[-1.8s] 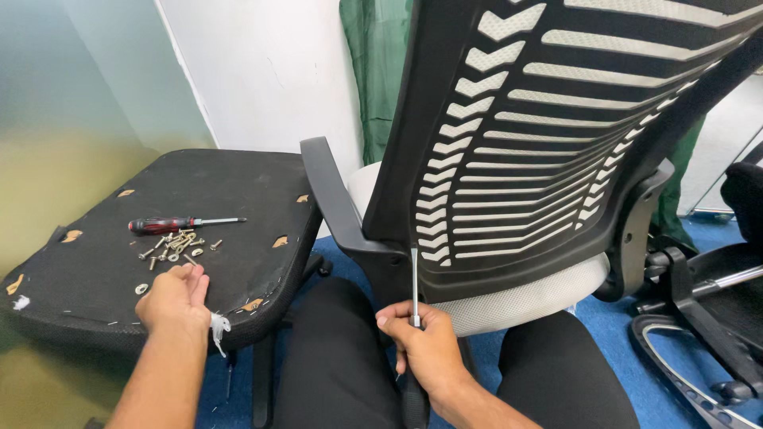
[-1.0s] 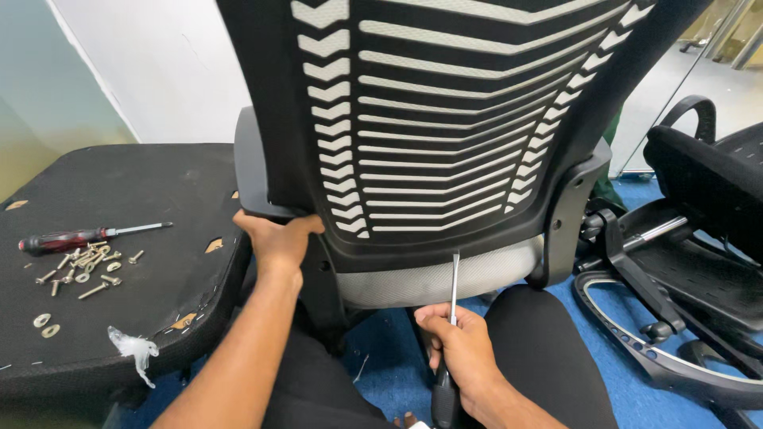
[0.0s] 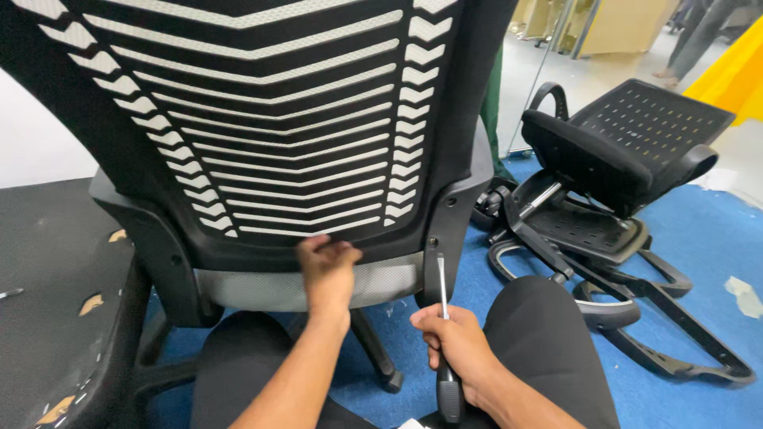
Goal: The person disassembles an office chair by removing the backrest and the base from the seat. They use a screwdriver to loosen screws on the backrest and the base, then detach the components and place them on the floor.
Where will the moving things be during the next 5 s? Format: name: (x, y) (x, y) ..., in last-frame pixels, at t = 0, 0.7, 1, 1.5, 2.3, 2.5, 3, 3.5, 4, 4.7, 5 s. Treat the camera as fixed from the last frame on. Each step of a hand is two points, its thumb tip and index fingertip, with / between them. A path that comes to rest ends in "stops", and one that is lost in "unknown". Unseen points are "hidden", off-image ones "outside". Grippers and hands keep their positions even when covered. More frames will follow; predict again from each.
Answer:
black-handled screwdriver: (447, 352) (449, 361) (454, 346) (456, 351) (452, 332) (453, 334) (457, 331) (457, 329) (458, 328) (464, 330) (466, 330)
left hand: (358, 250)/(327, 233) (402, 231)/(428, 246) (390, 236)/(431, 253) (423, 260)/(432, 262) (431, 259)/(432, 260) (435, 264)/(429, 265) (447, 269)/(447, 276) (445, 266)/(453, 275) stops
right hand: (420, 322)/(415, 326) (436, 334)/(436, 340) (441, 312)/(434, 323) (450, 342)/(435, 329) (450, 302)/(429, 297) (449, 305)/(430, 300) (456, 304)/(435, 300) (456, 301)/(437, 300) (465, 301)/(442, 310) (465, 321)/(454, 337) (459, 322)/(454, 335)

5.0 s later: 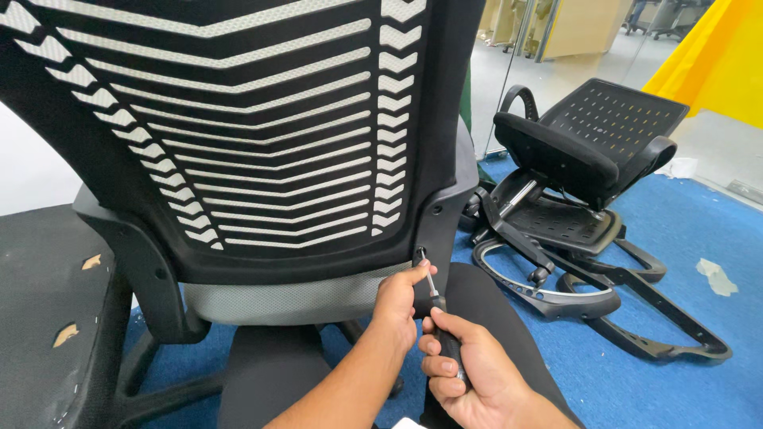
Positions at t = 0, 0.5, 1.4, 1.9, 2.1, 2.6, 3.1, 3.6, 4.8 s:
right hand: (436, 313)/(432, 325) (434, 315)/(436, 332) (453, 328)/(415, 321) (457, 321)/(424, 319) (448, 322)/(413, 318) (432, 326)/(427, 340) (452, 318)/(415, 307) (439, 328)/(433, 322) (460, 312)/(421, 312)

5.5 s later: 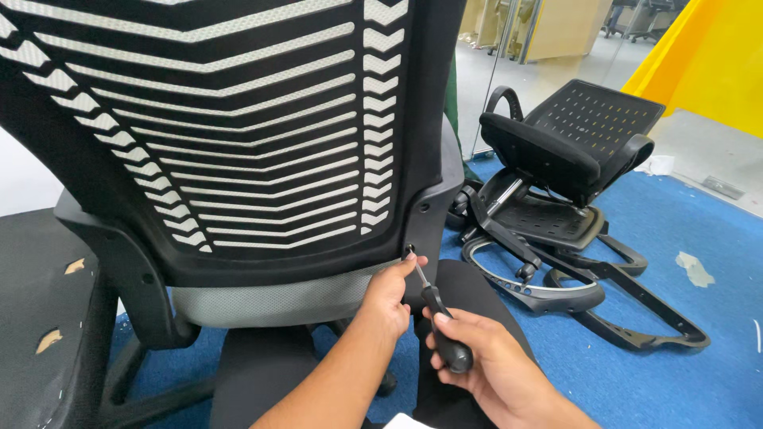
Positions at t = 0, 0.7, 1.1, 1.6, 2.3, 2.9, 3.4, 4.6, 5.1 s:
right hand: (439, 316)/(423, 319) (426, 336)/(426, 318) (448, 322)/(412, 302) (436, 323)/(423, 319) (416, 343)/(422, 338) (431, 325)/(421, 317) (451, 317)/(416, 311) (426, 333)/(416, 324) (433, 314)/(418, 312)

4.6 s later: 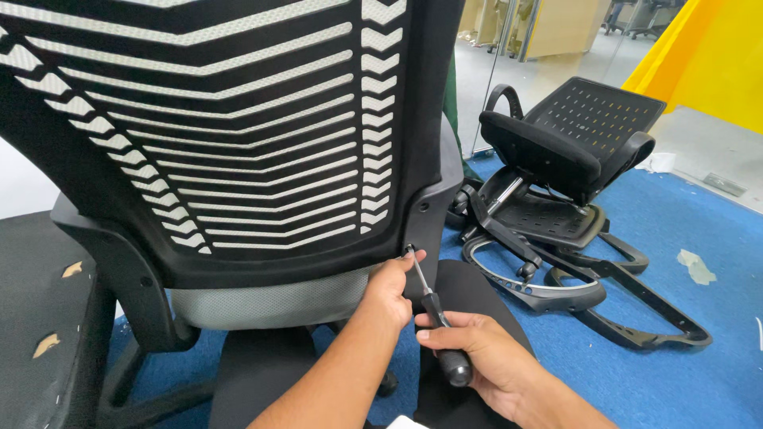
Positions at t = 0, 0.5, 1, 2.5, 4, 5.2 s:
right hand: (425, 334)/(416, 325) (433, 315)/(418, 314) (447, 320)/(415, 313) (452, 313)/(412, 313) (449, 317)/(413, 315) (416, 352)/(432, 322)

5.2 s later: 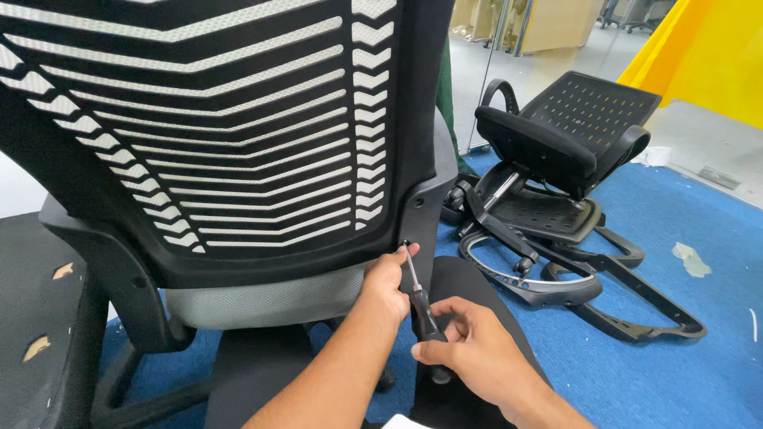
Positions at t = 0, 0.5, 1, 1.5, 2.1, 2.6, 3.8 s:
black-handled screwdriver: (422, 310) (423, 301) (416, 294) (420, 298) (438, 293) (447, 291) (444, 290)
left hand: (404, 247)/(411, 246) (400, 244)/(409, 244) (396, 245)/(407, 243) (399, 245)/(409, 243) (430, 261)/(427, 278) (431, 269)/(436, 267) (439, 263)/(438, 263)
right hand: (413, 348)/(429, 318) (447, 317)/(417, 303) (445, 304)/(417, 294) (416, 322)/(422, 293) (449, 352)/(451, 293) (452, 336)/(464, 283) (452, 342)/(459, 288)

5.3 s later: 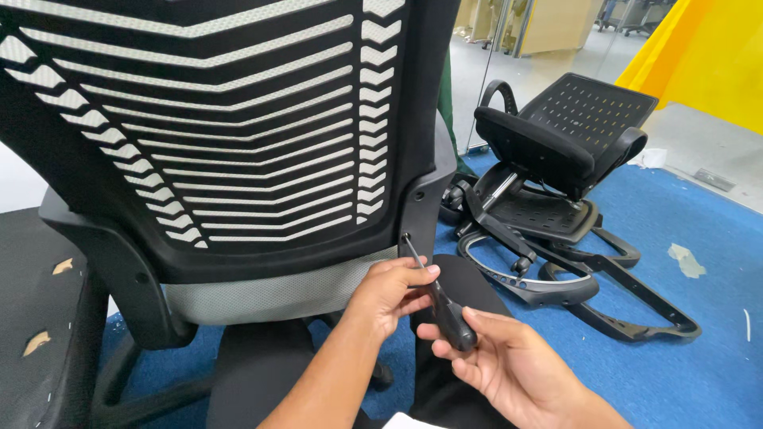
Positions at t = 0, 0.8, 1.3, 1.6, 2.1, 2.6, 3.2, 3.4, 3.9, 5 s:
black-handled screwdriver: (438, 293) (443, 292) (438, 295) (437, 300) (429, 300) stops
left hand: (435, 269)/(429, 259) (426, 271)/(429, 256) (429, 266)/(428, 258) (426, 268)/(427, 258) (419, 258)/(426, 259) (419, 255)/(425, 258) (413, 256)/(419, 254) (413, 258)/(419, 254) (414, 258)/(423, 253) (410, 250)/(415, 246)
right hand: (472, 307)/(440, 313) (473, 303)/(446, 298) (447, 351)/(457, 301) (457, 310)/(432, 311) (414, 339)/(423, 328) (428, 319)/(420, 331) (428, 322)/(412, 331) (446, 321)/(412, 333) (434, 315)/(409, 329) (418, 331)/(420, 309)

